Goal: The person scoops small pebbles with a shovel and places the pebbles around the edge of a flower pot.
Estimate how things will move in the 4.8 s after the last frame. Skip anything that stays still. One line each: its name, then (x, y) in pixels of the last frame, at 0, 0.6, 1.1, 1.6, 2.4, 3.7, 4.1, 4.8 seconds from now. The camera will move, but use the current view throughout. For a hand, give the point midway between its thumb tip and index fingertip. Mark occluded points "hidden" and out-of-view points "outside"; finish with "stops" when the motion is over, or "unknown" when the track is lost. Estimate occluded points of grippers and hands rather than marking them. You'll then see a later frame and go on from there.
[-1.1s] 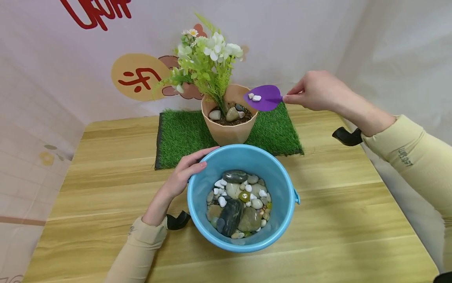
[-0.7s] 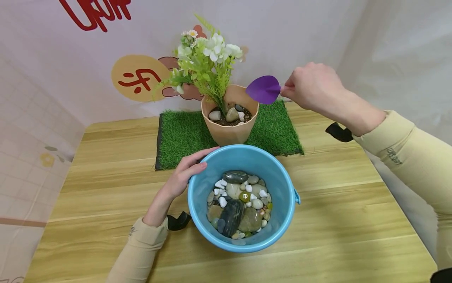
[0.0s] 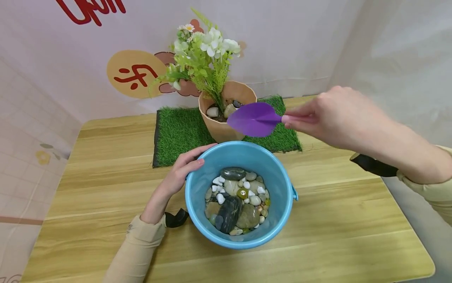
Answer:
purple shovel with pink handle: (268, 119) (255, 165) (259, 165) (252, 165) (241, 182) (235, 184) (237, 185) (250, 179)
dark gray oval stone: (233, 173) (233, 173) (233, 173) (230, 174) (220, 187) (214, 189) (210, 189) (218, 181)
right hand: (285, 121) (279, 171) (284, 177) (275, 169) (256, 184) (249, 187) (250, 189) (267, 181)

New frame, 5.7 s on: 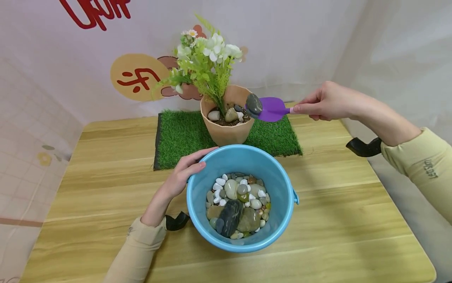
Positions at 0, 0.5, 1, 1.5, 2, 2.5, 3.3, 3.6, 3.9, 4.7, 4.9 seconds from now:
purple shovel with pink handle: (280, 111) (279, 99) (276, 95) (266, 128) (252, 174) (246, 180) (236, 190) (238, 187) (245, 183) (272, 119) (273, 105)
dark gray oval stone: (254, 105) (251, 98) (245, 112) stops
scoopful of white and brown pebbles: hidden hidden hidden hidden hidden hidden (214, 197) (211, 194) (216, 190) (246, 118) (248, 104)
right hand: (297, 115) (291, 98) (289, 97) (282, 129) (272, 177) unknown

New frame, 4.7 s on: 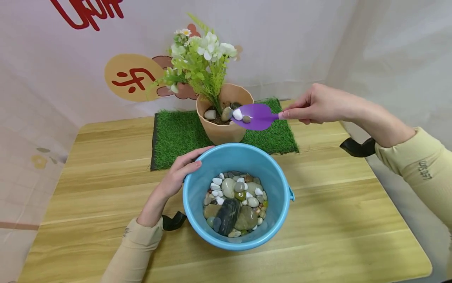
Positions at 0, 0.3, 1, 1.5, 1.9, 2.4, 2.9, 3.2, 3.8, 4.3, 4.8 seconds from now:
purple shovel with pink handle: (268, 117) (268, 103) (260, 97) (267, 101) (282, 110) (300, 147) (303, 160) (303, 169) (299, 174) (298, 173) (299, 177)
scoopful of white and brown pebbles: (241, 116) (244, 103) hidden hidden hidden hidden hidden hidden hidden hidden hidden
left hand: (207, 155) (207, 155) (207, 155) (207, 155) (207, 155) (207, 155) (207, 156) (207, 157) (206, 157) (204, 156) (179, 128)
right hand: (287, 122) (282, 106) (272, 96) (282, 101) (299, 113) (314, 151) (315, 165) (315, 180) (304, 194) (301, 186) (279, 135)

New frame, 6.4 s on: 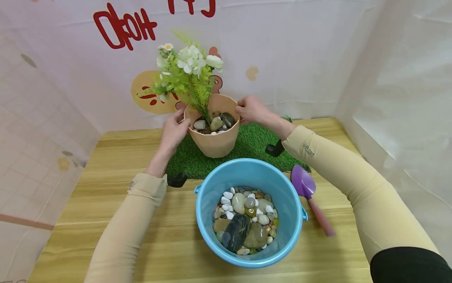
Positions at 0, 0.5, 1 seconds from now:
peach flower pot with white flowers: (213, 127) (194, 134) (195, 133)
dark gray oval stone: (228, 119) (209, 126) (212, 126)
left hand: (187, 112) (167, 118) (166, 120)
right hand: (238, 112) (214, 116) (215, 119)

